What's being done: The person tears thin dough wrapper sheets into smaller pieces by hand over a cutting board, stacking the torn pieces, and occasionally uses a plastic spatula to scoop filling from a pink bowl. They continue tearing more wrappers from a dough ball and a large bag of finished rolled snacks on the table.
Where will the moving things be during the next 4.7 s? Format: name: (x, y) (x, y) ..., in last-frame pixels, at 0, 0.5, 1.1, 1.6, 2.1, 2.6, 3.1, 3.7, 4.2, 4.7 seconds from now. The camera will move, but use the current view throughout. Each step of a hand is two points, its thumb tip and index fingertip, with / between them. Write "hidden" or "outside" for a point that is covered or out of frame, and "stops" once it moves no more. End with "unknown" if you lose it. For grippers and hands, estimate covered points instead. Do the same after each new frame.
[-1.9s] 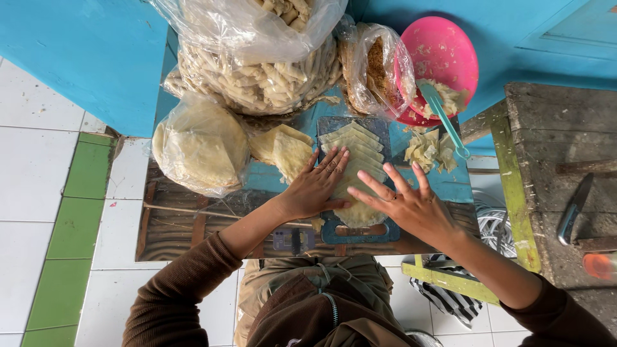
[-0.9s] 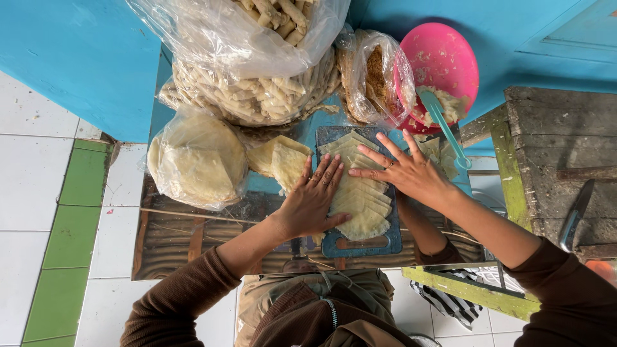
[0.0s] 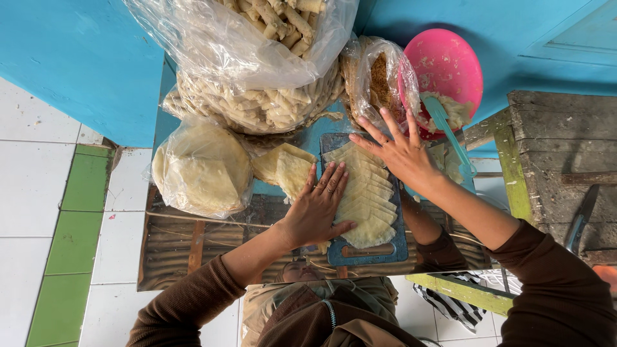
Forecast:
teal plastic spatula: (446, 132) (434, 109) (434, 108) (446, 134) stops
right hand: (395, 144)/(351, 136) (431, 140)/(427, 115) (427, 135)/(421, 125) (371, 168)/(361, 150) (372, 176)/(361, 144) (365, 173)/(356, 140) (353, 178)/(346, 145) (373, 183)/(360, 154) (365, 175)/(347, 155) (342, 172)/(344, 145)

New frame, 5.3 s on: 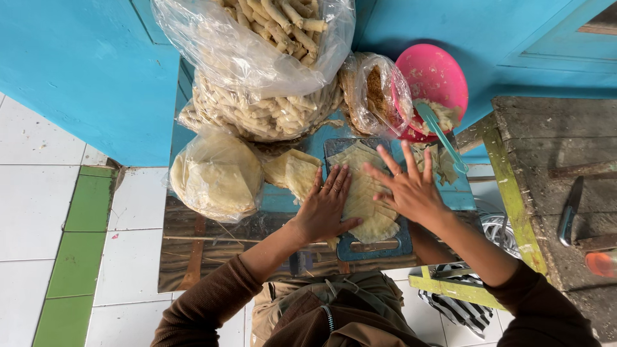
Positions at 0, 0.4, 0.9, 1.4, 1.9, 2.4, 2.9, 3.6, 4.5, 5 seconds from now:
right hand: (371, 200)/(365, 167) (381, 249)/(364, 217) (383, 246)/(366, 214) (385, 235)/(365, 212) (380, 178)/(365, 152) (384, 221)/(360, 201) (366, 162)/(351, 135) (366, 155)/(351, 136) (380, 273)/(376, 234) (414, 256)/(379, 232)

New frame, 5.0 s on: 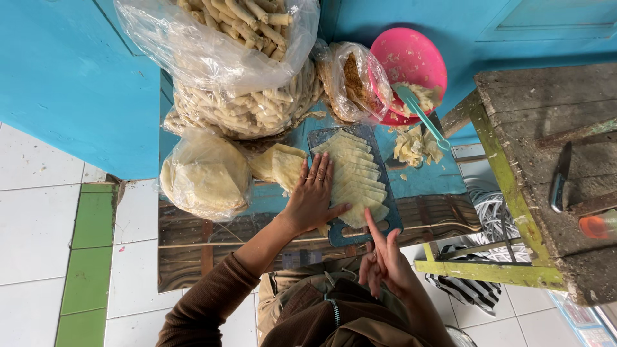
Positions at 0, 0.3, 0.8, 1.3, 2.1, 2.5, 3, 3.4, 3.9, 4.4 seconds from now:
small clear plastic spoon: hidden hidden hidden hidden hidden hidden hidden hidden (382, 78) (380, 93)
left hand: (350, 207)/(328, 162) (349, 206)/(327, 161) (351, 206)/(329, 161) (354, 195)/(348, 160) (331, 109)/(313, 88) (344, 56)/(352, 36) (342, 46)/(343, 42) (342, 40)/(344, 22) (355, 86)/(353, 75) (344, 187)/(337, 182)
right hand: (399, 230)/(368, 213) (382, 254)/(381, 219) (375, 268)/(380, 214) (387, 120)/(394, 113) (392, 100)/(394, 96) (382, 94)/(381, 89) (392, 90)/(391, 83) (393, 89)/(394, 83) (396, 89)/(397, 84) (394, 95)/(393, 92)

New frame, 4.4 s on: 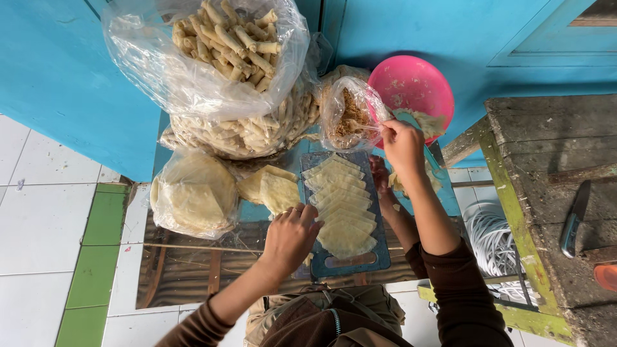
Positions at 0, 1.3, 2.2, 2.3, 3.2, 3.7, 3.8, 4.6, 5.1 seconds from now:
small clear plastic spoon: (366, 126) (362, 249) (372, 233) (374, 185) (357, 133) stops
left hand: (320, 223)/(312, 218) (348, 259)/(326, 229) (322, 242)/(316, 238) (323, 244)/(315, 238) (319, 240)/(314, 237) (325, 242)/(319, 239) (330, 245)/(322, 237) (328, 261)/(333, 249) (332, 245)/(330, 235)
right hand: (383, 127)/(383, 124) (398, 258)/(396, 248) (408, 240)/(405, 233) (410, 197)/(409, 190) (365, 254)/(378, 242) (361, 250)/(369, 248) (359, 251)/(368, 247) (342, 261)/(345, 245) (345, 245)/(349, 241)

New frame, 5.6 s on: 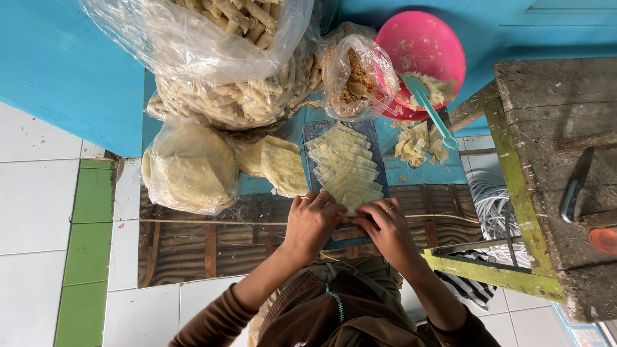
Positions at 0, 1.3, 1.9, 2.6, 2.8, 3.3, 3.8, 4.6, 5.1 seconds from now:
large open clear bag of rolled snacks: (204, 33) (204, 33) (204, 33) (204, 33) (194, 1) outside outside outside outside
thin dough wrapper piece: (350, 208) (348, 196) (364, 195) hidden hidden hidden hidden hidden hidden
left hand: (342, 218)/(342, 211) (344, 196)/(339, 192) (342, 199)/(329, 189) (341, 203)/(330, 192) (261, 139)/(232, 121) outside outside outside outside
right hand: (358, 219)/(361, 210) (359, 200)/(359, 191) (385, 196)/(371, 189) outside outside outside outside outside outside

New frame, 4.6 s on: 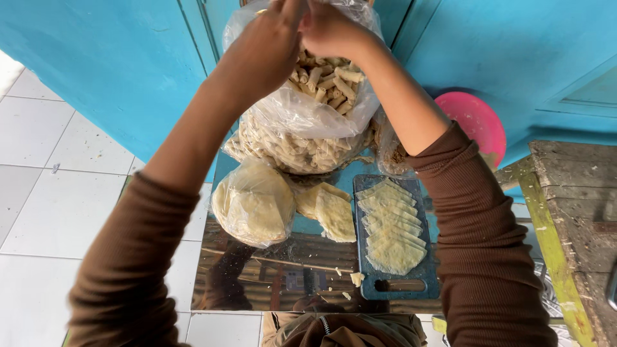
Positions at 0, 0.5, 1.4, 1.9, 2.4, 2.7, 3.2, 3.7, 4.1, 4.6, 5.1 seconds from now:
large open clear bag of rolled snacks: (308, 73) (313, 71) (328, 85) (335, 105) stops
small clear plastic spoon: hidden hidden hidden hidden (421, 160) (420, 163) (430, 161) (414, 265) (417, 275) (416, 270) (429, 169)
left hand: (294, 49)/(301, 21) (308, 67)/(306, 59) (335, 142)/(333, 109) (372, 259)/(361, 258) (386, 267)/(374, 249) (385, 264)/(373, 253) (389, 264)/(379, 259) (396, 276)/(383, 253) (402, 281)/(387, 253) (385, 278)/(380, 252) (392, 281)/(389, 260)
right hand: (284, 49)/(281, 30) (342, 56)/(334, 50) (348, 119)/(342, 110) (423, 170)/(431, 166) (426, 174)/(430, 163) (428, 173)/(429, 166) (439, 171)/(439, 165) (438, 280)/(432, 267) (442, 287)/(439, 276) (443, 278)/(438, 269) (433, 195)/(440, 184)

